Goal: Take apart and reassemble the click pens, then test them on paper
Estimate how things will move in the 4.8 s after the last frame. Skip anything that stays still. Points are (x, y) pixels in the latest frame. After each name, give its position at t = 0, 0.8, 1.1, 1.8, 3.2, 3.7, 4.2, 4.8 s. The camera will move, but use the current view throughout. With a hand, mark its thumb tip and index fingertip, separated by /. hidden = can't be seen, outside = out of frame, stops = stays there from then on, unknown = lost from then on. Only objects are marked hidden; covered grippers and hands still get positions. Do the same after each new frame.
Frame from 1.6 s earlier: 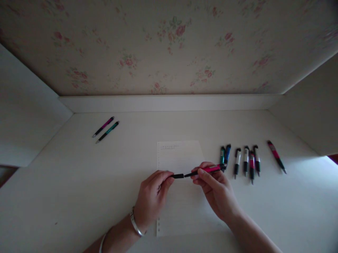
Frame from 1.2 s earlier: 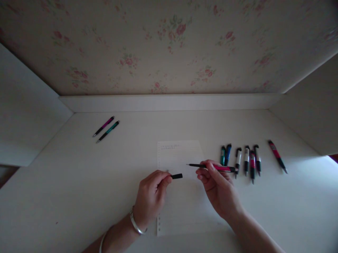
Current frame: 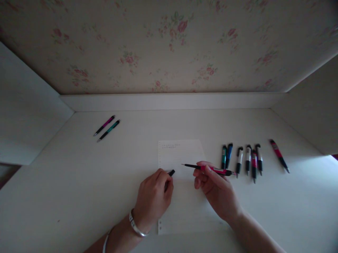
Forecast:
pink pen barrel: (217, 171) (216, 171) (215, 171) (208, 181) (178, 185) (179, 188) (181, 193) (181, 207)
black pen tip section: (192, 166) (191, 167) (191, 168) (183, 183) (187, 163) (194, 175) (191, 181) (194, 186)
left hand: (168, 179)/(171, 184) (166, 174)/(170, 171) (167, 174)/(169, 170) (179, 187)/(180, 181) (181, 186)/(180, 169) (186, 190)/(189, 183) (185, 188)/(185, 205) (186, 186)/(191, 208)
right hand: (206, 167)/(198, 165) (205, 168)/(198, 166) (204, 168)/(197, 166) (201, 176)/(189, 178) (189, 190)/(180, 172) (192, 172)/(190, 180) (191, 175)/(185, 186) (195, 179)/(188, 189)

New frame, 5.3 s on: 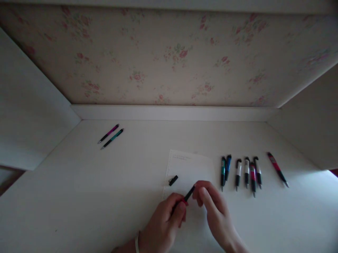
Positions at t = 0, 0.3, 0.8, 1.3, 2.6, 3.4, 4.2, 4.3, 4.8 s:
pink pen barrel: (178, 206) (175, 201) (170, 193) stops
black pen tip section: (190, 193) (184, 189) (176, 178) (176, 177) (178, 178) (179, 178) (178, 178) stops
sheet of lined paper: (190, 194) (182, 194) (181, 191) stops
left hand: (186, 201)/(188, 213) (181, 198)/(183, 202) (177, 189)/(178, 197) (176, 188)/(181, 194) (177, 188)/(180, 196) (177, 188)/(180, 197) (176, 188)/(180, 195) (175, 188)/(179, 197) (173, 188)/(176, 203)
right hand: (195, 188)/(192, 191) (189, 185)/(181, 180) (173, 180)/(171, 183) (174, 181)/(172, 182) (175, 183)/(177, 169) (177, 182)/(178, 168) (178, 180)/(174, 165) stops

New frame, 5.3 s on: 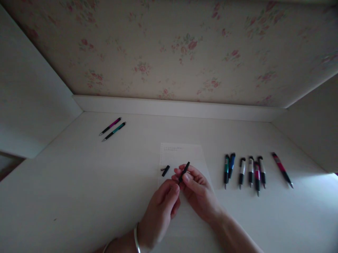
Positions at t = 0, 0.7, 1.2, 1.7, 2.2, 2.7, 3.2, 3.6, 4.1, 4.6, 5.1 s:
black pen tip section: (184, 171) (196, 165) (176, 168) (170, 173) stops
thin ink refill: hidden (185, 181) (184, 183) (178, 178) (181, 183) (180, 179) (182, 180) (182, 181) (183, 181) (175, 173) (188, 165)
small metal spring: hidden (187, 177) (186, 181) (180, 173) (182, 171) (184, 169) (175, 173) (176, 172) (175, 172) stops
right hand: (185, 175)/(181, 168) (196, 168)/(191, 164) (176, 177)/(170, 174) (181, 174)/(176, 178) (183, 174)/(180, 184) (182, 171)/(181, 181) (175, 177)/(176, 183) (179, 175)/(177, 174) (177, 176)/(175, 179) (183, 173)/(180, 176) (191, 168)/(184, 163)

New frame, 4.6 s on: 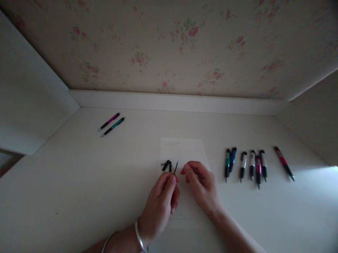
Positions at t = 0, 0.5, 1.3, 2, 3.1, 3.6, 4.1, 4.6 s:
pink pen barrel: hidden hidden (177, 186) hidden (181, 170) (184, 168) (185, 181) (176, 171)
thin ink refill: (176, 168) (189, 160) (175, 165) stops
left hand: (175, 175)/(179, 187) (179, 177)/(183, 187) (183, 184)/(184, 194) (178, 177)/(184, 187) (174, 174)/(179, 180) (177, 175)/(178, 193) (184, 194)/(181, 202) (177, 185)/(173, 190)
right hand: (184, 168)/(181, 170) (192, 163)/(185, 157) (183, 166)/(177, 165) (182, 185)/(175, 175) (192, 162)/(187, 162) (193, 161)/(187, 159) (190, 162)/(186, 160) (188, 168)/(183, 165)

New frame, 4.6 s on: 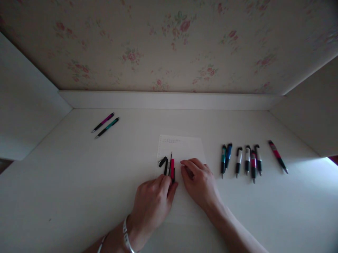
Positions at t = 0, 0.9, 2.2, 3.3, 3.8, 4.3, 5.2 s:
pink pen barrel: (173, 170) (175, 167) (175, 167) (187, 161) (188, 152) (157, 172) (159, 172)
left hand: (174, 184)/(170, 189) (183, 200)/(179, 206) (184, 204)/(181, 208) (180, 193)/(180, 201) (171, 179)/(174, 182) (161, 172)/(165, 183) (165, 171)/(165, 176)
right hand: (185, 166)/(179, 164) (188, 159)/(184, 164) (176, 169)/(172, 168) (188, 167)/(185, 163) (189, 157)/(186, 152) (180, 172)/(175, 173) (180, 166)/(178, 161)

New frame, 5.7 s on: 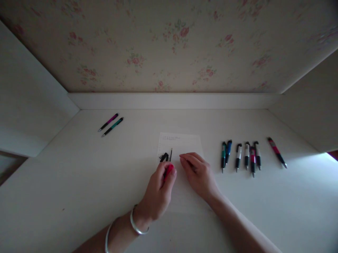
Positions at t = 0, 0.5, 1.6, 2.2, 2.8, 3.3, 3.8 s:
pink pen barrel: (168, 171) (166, 170) (162, 167) (164, 168) (162, 169) (166, 172) (165, 173)
thin ink refill: (171, 155) (171, 155) hidden (192, 158) (180, 154) (193, 154) (192, 154)
small metal spring: (179, 160) (176, 163) hidden hidden hidden (176, 166) (175, 167)
left hand: (174, 168)/(175, 172) (172, 168)/(174, 166) (169, 162)/(169, 172) (172, 164)/(173, 172) (170, 165)/(173, 174) (174, 168)/(176, 175) (174, 169)/(176, 175)
right hand: (183, 159)/(178, 159) (181, 161)/(177, 162) (174, 173)/(172, 175) (177, 170)/(174, 170) (180, 166)/(177, 164) (189, 155)/(183, 161) (188, 155)/(184, 162)

